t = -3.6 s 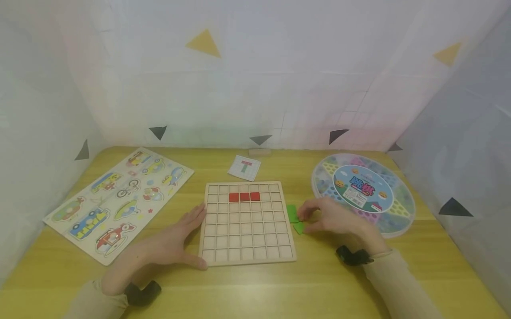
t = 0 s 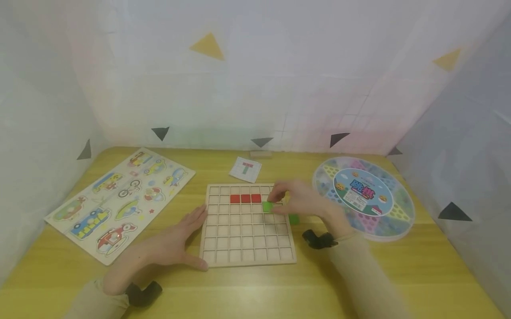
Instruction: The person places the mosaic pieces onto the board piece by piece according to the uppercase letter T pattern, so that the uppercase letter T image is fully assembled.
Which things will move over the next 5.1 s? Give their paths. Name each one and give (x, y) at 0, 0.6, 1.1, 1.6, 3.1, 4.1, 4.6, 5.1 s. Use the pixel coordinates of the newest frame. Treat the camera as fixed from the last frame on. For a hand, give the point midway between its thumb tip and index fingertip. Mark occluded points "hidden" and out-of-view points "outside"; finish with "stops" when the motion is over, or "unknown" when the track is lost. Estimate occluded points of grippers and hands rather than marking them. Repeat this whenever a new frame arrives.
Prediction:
green square mosaic tile: (267, 207) (251, 206) (244, 209) stops
right hand: (274, 209) (258, 208) (252, 211) (253, 212) (251, 210) (254, 205) (258, 201) (275, 196)

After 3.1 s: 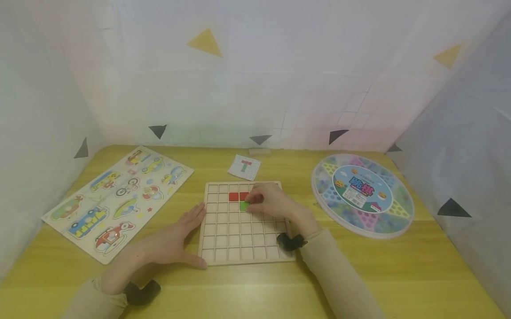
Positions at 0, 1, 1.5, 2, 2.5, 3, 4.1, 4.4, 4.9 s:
right hand: (250, 208) (252, 203) (256, 199) (274, 194) (298, 197) (301, 201) (298, 208) stops

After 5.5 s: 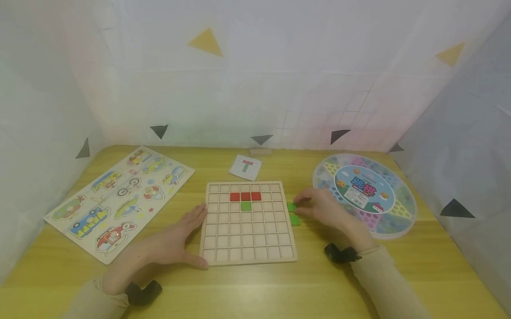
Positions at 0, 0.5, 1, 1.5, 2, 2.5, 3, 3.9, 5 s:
green square mosaic tile: (292, 207) (293, 207) (295, 202) (291, 201) (272, 195) (261, 194) (255, 199) (248, 208) hidden
right hand: (299, 207) (300, 207) (304, 202) (300, 202) (281, 195) (270, 195) (263, 200) (256, 209) unknown

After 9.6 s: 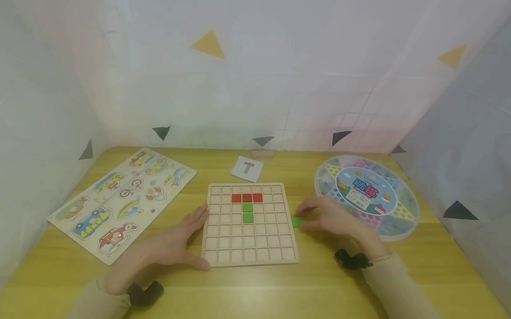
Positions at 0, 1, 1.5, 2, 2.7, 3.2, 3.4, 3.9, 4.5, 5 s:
green square mosaic tile: (296, 222) (296, 222) (296, 222) (297, 219) (293, 212) (274, 207) (265, 208) (252, 217) (249, 225) (249, 228)
right hand: (303, 221) (302, 222) (302, 222) (304, 219) (301, 212) (281, 207) (273, 208) (260, 217) (255, 225) (255, 228)

